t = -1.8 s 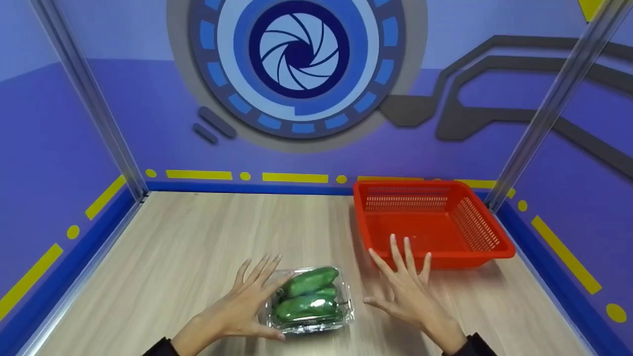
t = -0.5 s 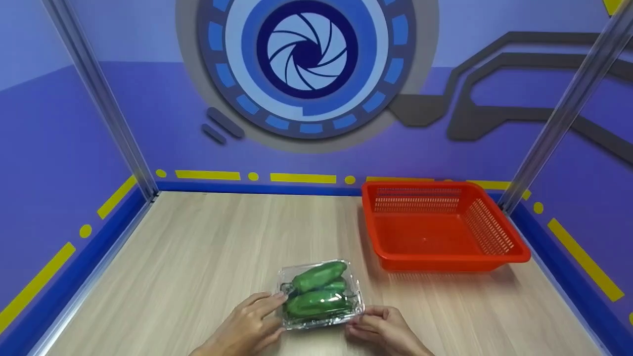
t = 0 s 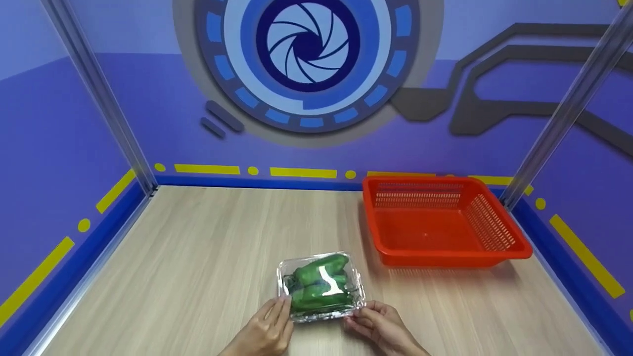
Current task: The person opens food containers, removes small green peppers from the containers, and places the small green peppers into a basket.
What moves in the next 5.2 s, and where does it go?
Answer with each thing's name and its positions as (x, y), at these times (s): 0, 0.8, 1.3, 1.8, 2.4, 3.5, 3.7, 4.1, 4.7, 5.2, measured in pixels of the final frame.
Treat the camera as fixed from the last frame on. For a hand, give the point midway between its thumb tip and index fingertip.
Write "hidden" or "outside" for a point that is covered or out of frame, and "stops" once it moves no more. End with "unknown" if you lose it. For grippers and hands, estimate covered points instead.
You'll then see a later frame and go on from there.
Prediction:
large green pepper: (318, 296) (318, 296) (318, 296) (318, 296) (318, 296) (310, 306) (308, 304) (313, 301) (319, 294) (322, 292)
left hand: (288, 322) (280, 302) (290, 295) (290, 300) (271, 266) (286, 260) (289, 262) (289, 262) (291, 265) (294, 267)
right hand: (360, 313) (364, 319) (358, 317) (365, 282) (348, 258) (314, 308) (316, 305) (322, 303) (328, 297) (331, 294)

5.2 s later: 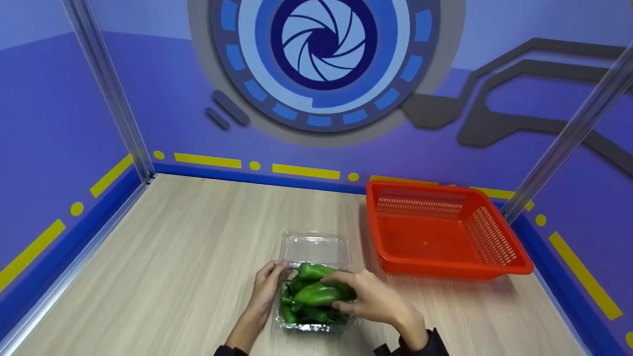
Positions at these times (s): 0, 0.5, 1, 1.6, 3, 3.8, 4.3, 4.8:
large green pepper: (322, 294) (328, 280) (334, 275) (342, 270) (358, 238) (427, 209) (437, 204) (434, 197)
right hand: (330, 297) (333, 284) (341, 280) (348, 276) (364, 243) (431, 224) (436, 220) (432, 214)

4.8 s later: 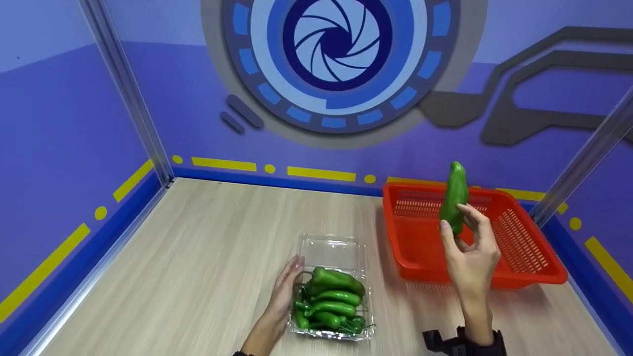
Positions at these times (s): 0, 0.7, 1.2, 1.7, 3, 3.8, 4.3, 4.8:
large green pepper: (455, 200) (430, 213) (417, 227) (411, 236) stops
large green pepper with a long stem: (337, 280) (337, 280) (337, 280) (337, 280) (337, 280) (329, 287) (329, 290) (336, 285)
right hand: (453, 218) (430, 225) (419, 232) (411, 240) (342, 267) (337, 286) (336, 293) (339, 284)

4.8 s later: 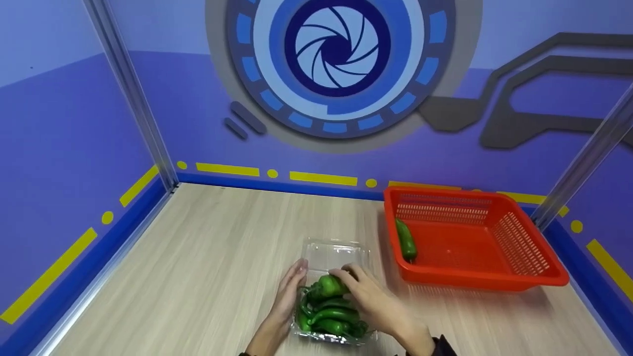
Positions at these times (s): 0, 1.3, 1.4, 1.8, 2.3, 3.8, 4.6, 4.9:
large green pepper with a long stem: (337, 287) (376, 251) (381, 248) (400, 238) (419, 232) (463, 221) (456, 224) (453, 225)
right hand: (340, 287) (376, 256) (381, 254) (399, 243) (423, 238) (466, 226) (459, 226) (455, 227)

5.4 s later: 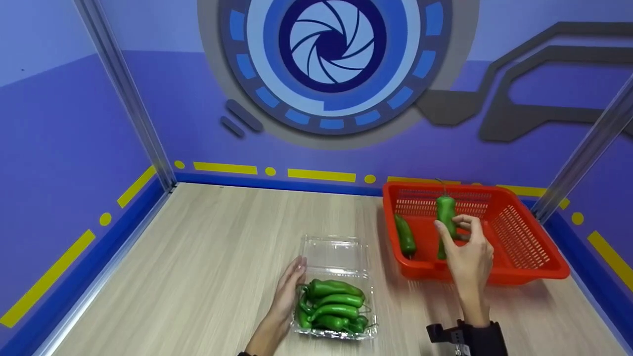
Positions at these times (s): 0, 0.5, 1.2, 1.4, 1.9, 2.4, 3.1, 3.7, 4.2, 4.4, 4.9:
large green pepper with a long stem: (445, 223) (441, 225) (437, 225) (436, 226) (433, 228) (430, 230) (425, 233) (428, 240) (421, 243) stops
right hand: (448, 224) (443, 226) (440, 230) (438, 230) (432, 233) (430, 236) (427, 238) (429, 234) (432, 230) (431, 230) (402, 236)

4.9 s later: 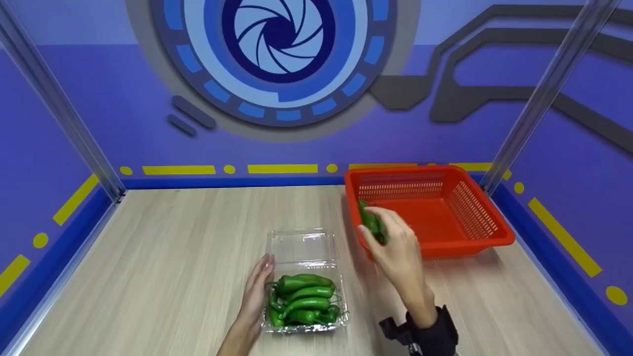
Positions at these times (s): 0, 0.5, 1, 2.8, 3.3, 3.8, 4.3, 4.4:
pair of slender green peppers: (308, 298) (308, 298) (308, 298) (301, 294) (325, 256) (363, 219) (395, 202) hidden
right hand: (365, 222) (308, 272) (303, 302) (312, 298) (331, 265) (367, 227) (397, 213) unknown

